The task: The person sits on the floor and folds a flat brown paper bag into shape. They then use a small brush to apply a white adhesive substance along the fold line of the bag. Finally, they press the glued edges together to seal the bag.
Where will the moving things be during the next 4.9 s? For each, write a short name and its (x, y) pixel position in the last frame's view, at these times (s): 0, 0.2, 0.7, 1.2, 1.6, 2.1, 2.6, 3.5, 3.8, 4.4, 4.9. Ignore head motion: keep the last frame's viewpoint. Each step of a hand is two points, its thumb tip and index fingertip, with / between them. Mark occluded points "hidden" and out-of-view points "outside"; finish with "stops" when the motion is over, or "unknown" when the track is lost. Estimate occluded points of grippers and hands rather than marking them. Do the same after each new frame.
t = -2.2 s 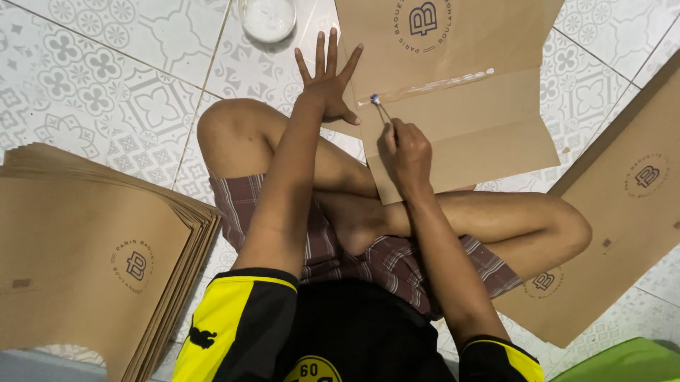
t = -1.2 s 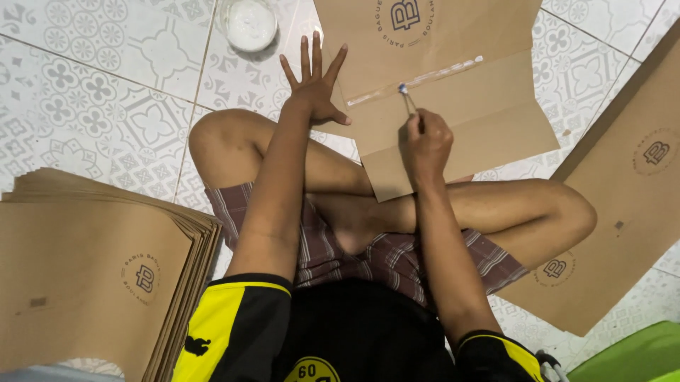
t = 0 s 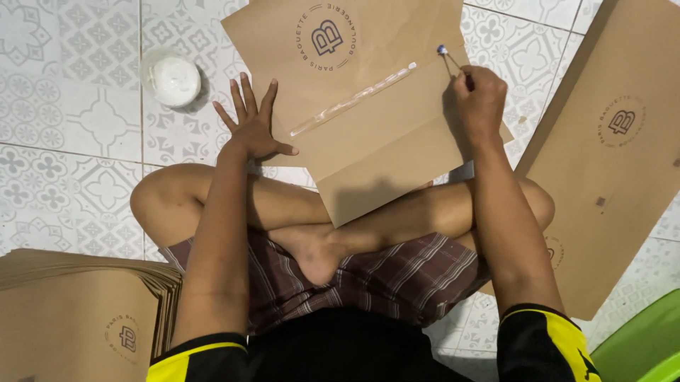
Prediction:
small blue-tipped glue brush: (452, 62) (444, 63) (442, 60) (428, 78) (446, 65) (459, 56) (466, 54) (453, 59) (461, 56) (459, 58) (431, 51)
right hand: (467, 79)/(460, 75) (461, 78)/(452, 74) (455, 75)/(454, 70) (446, 93)/(444, 108) (463, 81)/(454, 86) (472, 72)/(466, 78) (482, 68)/(474, 65) (467, 71)/(462, 65) (470, 69)/(465, 67) (473, 69)/(465, 69) (439, 65)/(433, 71)

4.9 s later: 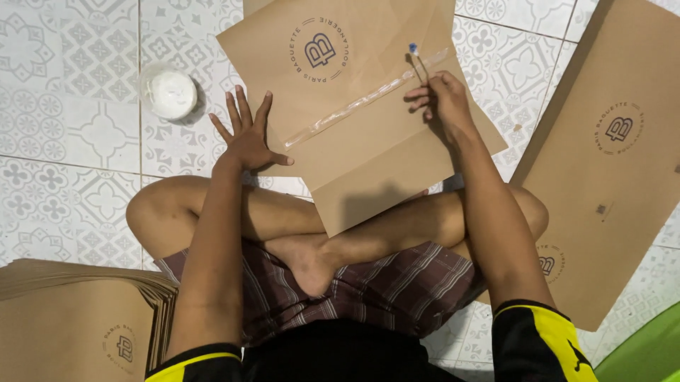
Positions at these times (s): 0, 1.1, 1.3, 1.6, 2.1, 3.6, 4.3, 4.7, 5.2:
small blue-tipped glue brush: (421, 64) (457, 61) (492, 54) (469, 64) (463, 72) (300, 152) (303, 147) (305, 151) (347, 125)
right hand: (429, 78)/(423, 83) (465, 79)/(462, 81) (495, 78)/(489, 80) (479, 78)/(474, 86) (470, 84)/(470, 92) (313, 157)/(314, 160) (310, 160)/(311, 165) (315, 162)/(318, 168) (357, 138)/(357, 144)

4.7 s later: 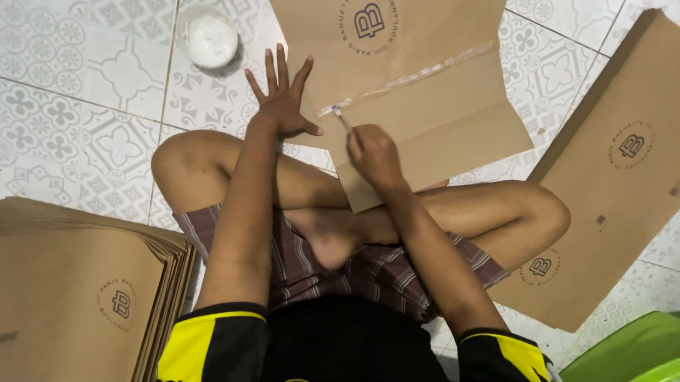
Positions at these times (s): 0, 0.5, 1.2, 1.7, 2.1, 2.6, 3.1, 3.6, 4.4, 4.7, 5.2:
small blue-tipped glue brush: (344, 121) (389, 101) (488, 62) (424, 90) (436, 85) (459, 73) (508, 53) (514, 54) (509, 52) (500, 60) (449, 81)
right hand: (353, 134)/(354, 140) (397, 115)/(395, 122) (497, 76)/(491, 82) (429, 103)/(433, 114) (445, 100)/(445, 106) (469, 87)/(467, 99) (515, 64)/(514, 72) (523, 64)/(517, 75) (520, 66)/(513, 73) (510, 72)/(505, 81) (458, 93)/(458, 101)

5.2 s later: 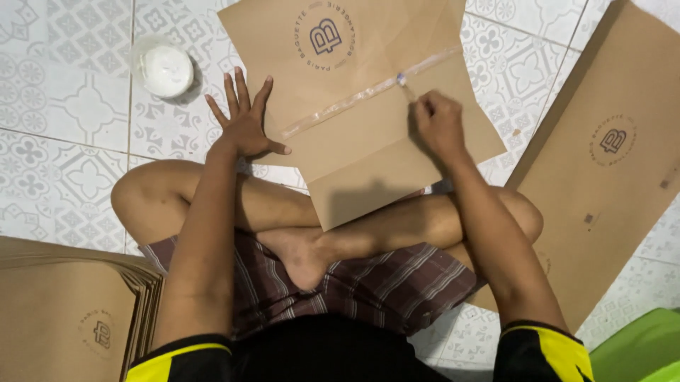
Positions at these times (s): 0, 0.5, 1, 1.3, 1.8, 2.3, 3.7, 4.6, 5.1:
small blue-tipped glue brush: (409, 91) (419, 86) (435, 78) (377, 103) (321, 131) (289, 148) (331, 123) (398, 92) (437, 72)
right hand: (420, 103)/(421, 111) (431, 95)/(431, 106) (445, 90)/(444, 98) (387, 115)/(391, 123) (328, 143)/(336, 149) (298, 156)/(304, 161) (343, 133)/(342, 140) (404, 104)/(411, 113) (454, 84)/(447, 88)

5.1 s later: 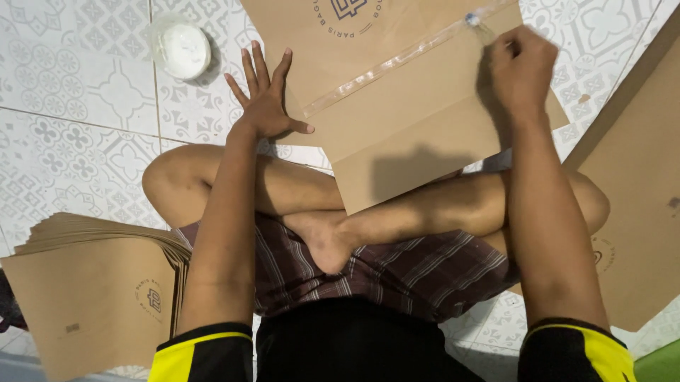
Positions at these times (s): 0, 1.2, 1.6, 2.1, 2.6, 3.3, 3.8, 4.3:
small blue-tipped glue brush: (484, 30) (521, 13) (497, 25) (420, 67) (334, 114) (328, 116) (324, 117) (320, 118)
right hand: (507, 43)/(496, 49) (539, 32)/(531, 38) (501, 40)/(505, 50) (417, 85)/(425, 93) (327, 132)/(339, 140) (322, 133)/(326, 139) (320, 135)/(322, 139) (317, 135)/(320, 143)

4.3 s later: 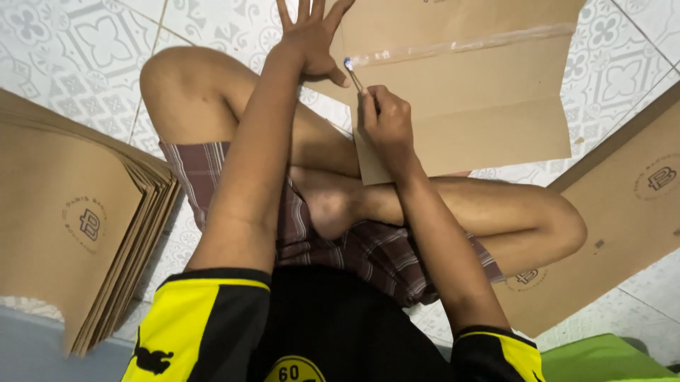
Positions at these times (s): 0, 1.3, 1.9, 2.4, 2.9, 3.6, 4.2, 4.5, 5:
small blue-tipped glue brush: (355, 77) (500, 56) (599, 41) outside outside stops
brown paper bag with logo: (456, 44) (456, 44) (456, 44) (456, 44) (456, 44) (446, 27) (490, 32) (478, 23) (467, 24)
left hand: (347, 89)/outside (351, 92)/outside (349, 93)/outside (337, 86)/outside (339, 90)/outside (349, 82)/outside (349, 70)/outside (324, 53)/(360, 4) (349, 34)/(316, 49)
right hand: (368, 93)/(366, 103) (522, 68)/(511, 76) (610, 59)/(598, 73) outside/(359, 20) (377, 17)/(378, 10) (556, 111)/(566, 108) (572, 135)/(585, 123) (565, 136)/(561, 114) (557, 126)/(546, 146)

